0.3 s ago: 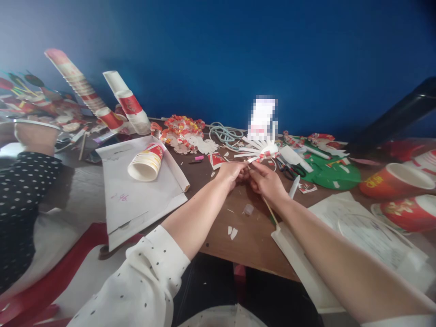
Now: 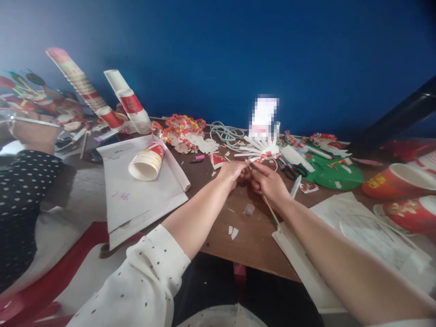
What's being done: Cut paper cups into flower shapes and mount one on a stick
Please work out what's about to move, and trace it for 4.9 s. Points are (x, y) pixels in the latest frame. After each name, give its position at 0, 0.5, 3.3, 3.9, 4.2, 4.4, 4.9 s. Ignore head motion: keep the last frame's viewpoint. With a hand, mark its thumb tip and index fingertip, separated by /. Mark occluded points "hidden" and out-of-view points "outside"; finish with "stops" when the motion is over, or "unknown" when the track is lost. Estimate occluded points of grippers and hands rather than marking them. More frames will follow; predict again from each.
red and white paper cup flower: (265, 151) (265, 150) (260, 148) (262, 147) (261, 147) (260, 146) (251, 157)
right hand: (250, 171)/(246, 161) (251, 171)/(246, 163) (252, 170)/(252, 162) (257, 169)/(257, 159) (256, 167)/(255, 159) (256, 166)/(254, 161) (259, 165)/(258, 164)

